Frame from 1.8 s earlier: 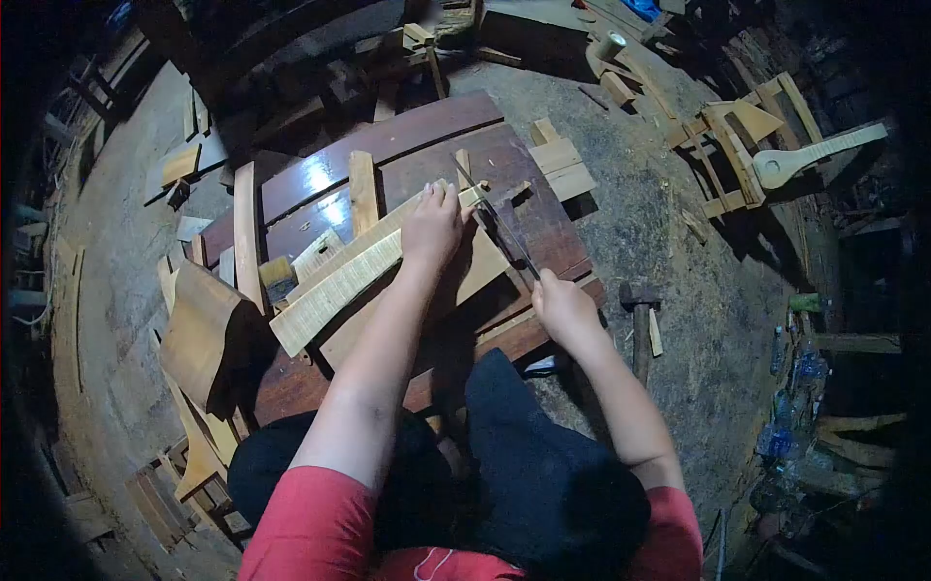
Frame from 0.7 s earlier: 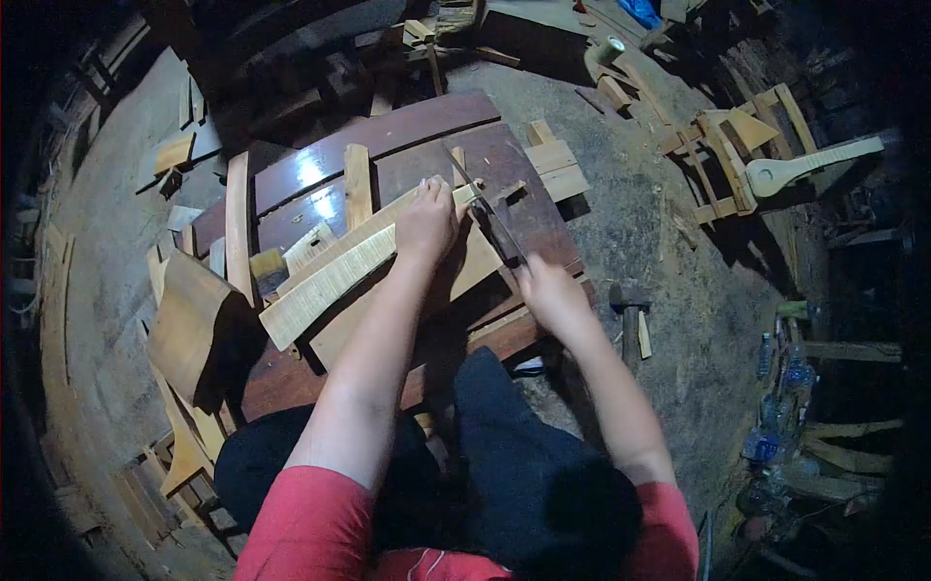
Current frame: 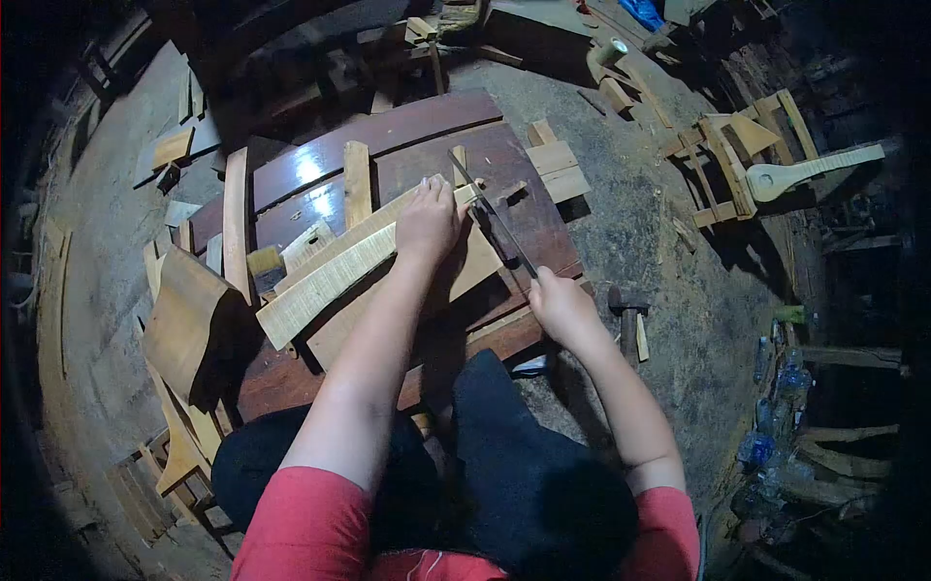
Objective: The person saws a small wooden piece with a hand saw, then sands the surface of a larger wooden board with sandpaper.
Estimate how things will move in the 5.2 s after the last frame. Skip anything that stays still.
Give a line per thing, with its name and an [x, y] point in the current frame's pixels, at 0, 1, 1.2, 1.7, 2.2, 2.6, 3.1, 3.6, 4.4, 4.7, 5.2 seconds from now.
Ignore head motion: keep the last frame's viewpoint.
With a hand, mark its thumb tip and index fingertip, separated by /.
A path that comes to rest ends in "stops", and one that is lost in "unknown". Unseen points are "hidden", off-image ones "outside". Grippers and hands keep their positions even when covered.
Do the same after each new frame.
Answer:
long curved pale wooden piece: [361, 259] [361, 258] [362, 256] [361, 248] [355, 237] stops
thin metal hand saw blade: [495, 215] [488, 200] [478, 199] [497, 145] [493, 138] [468, 143] [455, 145] [451, 144] [451, 151] [459, 161] [479, 188]
right hand: [534, 286]/[542, 286] [530, 266]/[537, 271] [513, 257]/[521, 262] [514, 223]/[519, 230] [514, 218]/[521, 226] [497, 215]/[505, 223] [488, 211]/[496, 214] [486, 203]/[493, 207] [488, 202]/[491, 204] [499, 213]/[502, 218] [522, 244]/[529, 250]

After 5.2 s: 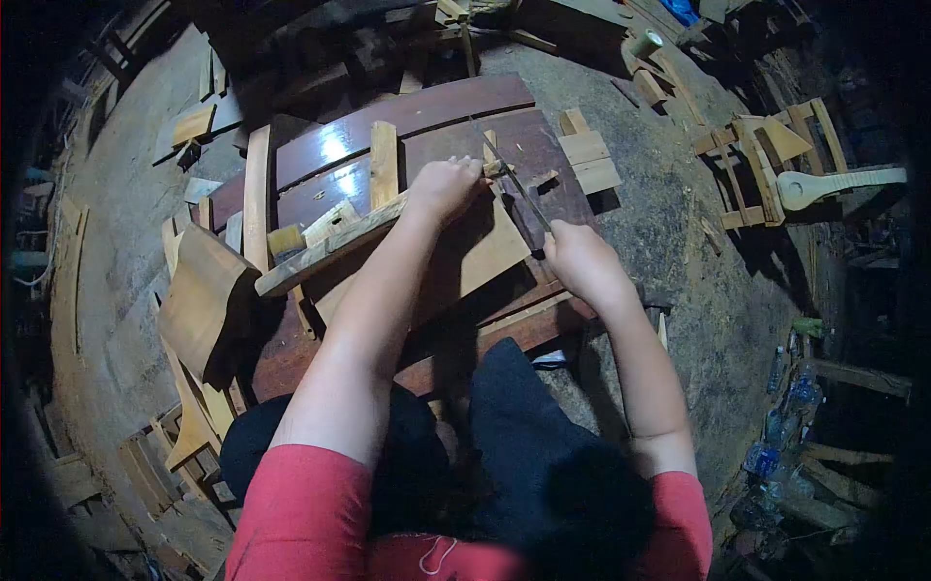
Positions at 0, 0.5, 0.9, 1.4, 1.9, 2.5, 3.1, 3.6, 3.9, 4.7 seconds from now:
long curved pale wooden piece: [378, 221] [376, 222] [378, 220] [377, 220] [381, 218] [390, 242] [391, 243] [389, 244] [395, 243] [399, 252]
thin metal hand saw blade: [511, 176] [488, 145] [505, 164] [492, 149] [531, 215] [575, 181] [496, 139] [490, 140] [505, 134] [501, 139]
left hand: [482, 180]/[470, 170] [487, 181]/[473, 169] [488, 182]/[473, 170] [487, 182]/[470, 173] [478, 186]/[472, 173] [487, 207]/[491, 181] [492, 207]/[489, 185] [493, 204]/[485, 178] [496, 212]/[489, 190] [495, 222]/[498, 199]
right hand: [552, 236]/[558, 243] [516, 184]/[522, 187] [539, 225]/[546, 228] [526, 196]/[530, 203] [567, 290]/[575, 295] [594, 276]/[596, 283] [525, 211]/[532, 218] [516, 206]/[523, 212] [530, 209]/[536, 217] [528, 214]/[533, 222]

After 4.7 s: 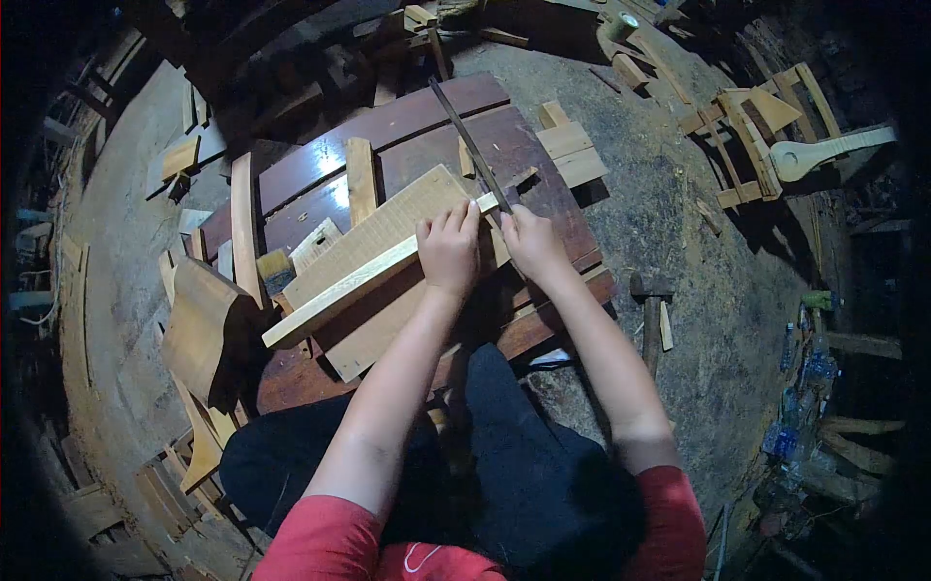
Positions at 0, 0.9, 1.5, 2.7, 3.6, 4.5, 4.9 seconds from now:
thin metal hand saw blade: [470, 142] [455, 142] [461, 150] [486, 156] [464, 150] [468, 152] [474, 124]
left hand: [471, 228]/[473, 204] [472, 211]/[457, 185] stops
right hand: [505, 215]/[512, 223] [489, 200]/[497, 205] [490, 203]/[499, 206] [492, 200]/[501, 203] [503, 220]/[511, 225] [498, 223]/[507, 228] [506, 213]/[513, 219]

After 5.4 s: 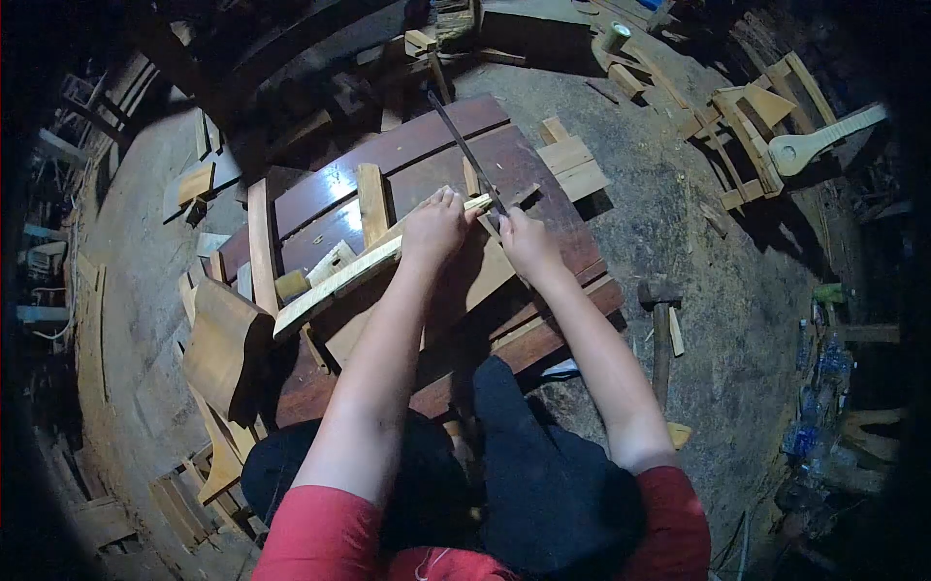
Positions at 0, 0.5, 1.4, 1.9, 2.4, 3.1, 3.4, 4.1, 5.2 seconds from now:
thin metal hand saw blade: [467, 154] [462, 150] [457, 151] [471, 148] [461, 151] [474, 176] [473, 176] [484, 193] [464, 167]
left hand: [475, 211]/[454, 203] [472, 209]/[450, 193] [473, 214]/[452, 191] [471, 209]/[448, 186] [472, 207]/[445, 187] [472, 206]/[447, 184] [473, 208]/[448, 185] [474, 208]/[445, 193] [475, 211]/[446, 195]
right hand: [502, 219]/[510, 222] [498, 212]/[505, 217] [490, 208]/[500, 213] [499, 208]/[508, 213] [494, 210]/[502, 217] [498, 219]/[507, 222] [507, 231]/[515, 234] [525, 244]/[533, 254] [502, 220]/[509, 226]

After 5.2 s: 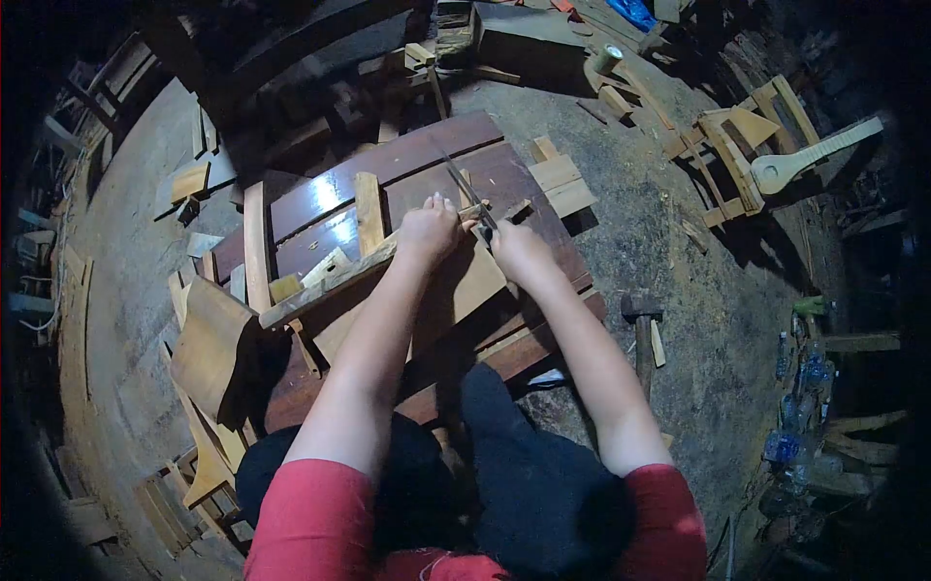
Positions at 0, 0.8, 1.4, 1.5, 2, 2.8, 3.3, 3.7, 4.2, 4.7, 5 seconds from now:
thin metal hand saw blade: [463, 182] [489, 219] [481, 208] [482, 206] [480, 205] [470, 178] [468, 177] [475, 193] [473, 190] [471, 187] [468, 178]
left hand: [471, 224]/[443, 207] [470, 222]/[443, 209] [462, 236]/[446, 216] [462, 239]/[456, 209] [479, 244]/[459, 212] [481, 243]/[460, 224] [480, 244]/[459, 232] [481, 242]/[463, 233] [479, 243]/[467, 218] stops
right hand: [497, 233]/[503, 239] [526, 276]/[533, 282] [511, 252]/[516, 258] [514, 261]/[520, 265] [513, 269]/[520, 276] [493, 238]/[499, 243] stops

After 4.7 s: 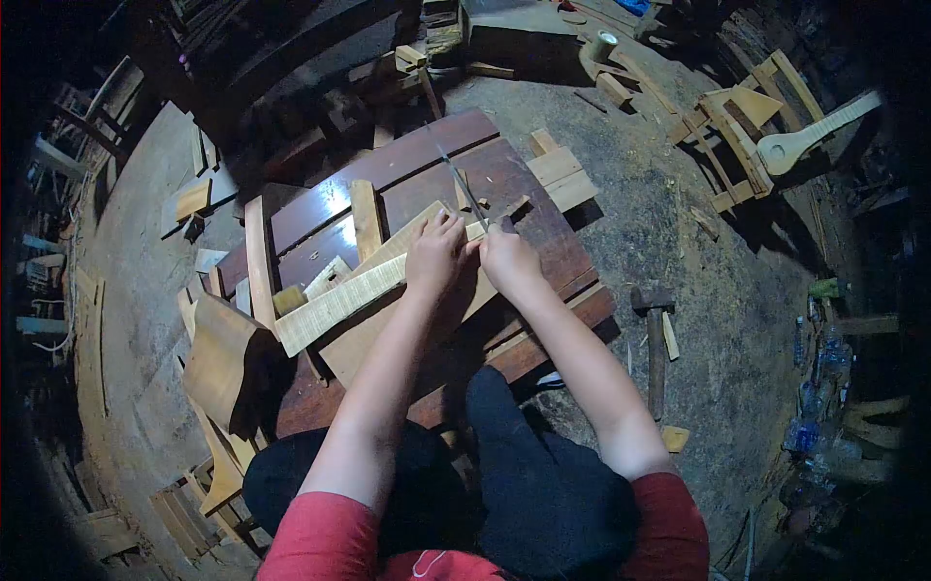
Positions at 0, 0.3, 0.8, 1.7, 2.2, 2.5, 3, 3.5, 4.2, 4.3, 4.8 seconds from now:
long curved pale wooden piece: [374, 285] [373, 284] [374, 282] [373, 277] [373, 278] [374, 276] [372, 276] [372, 276] [371, 275] [376, 259] [391, 309]
thin metal hand saw blade: [463, 187] [460, 179] [476, 214] [487, 231] [470, 196] [493, 240] [479, 221] [465, 192] [467, 193] [482, 195] [446, 187]
right hand: [484, 240]/[495, 241] [483, 241]/[494, 240] [507, 279]/[516, 279] [509, 291]/[519, 293] [488, 246]/[498, 251] [518, 299]/[527, 300] [499, 267]/[508, 269] [485, 239]/[493, 242] [487, 240]/[497, 246] [493, 254]/[502, 258] [492, 239]/[501, 239]

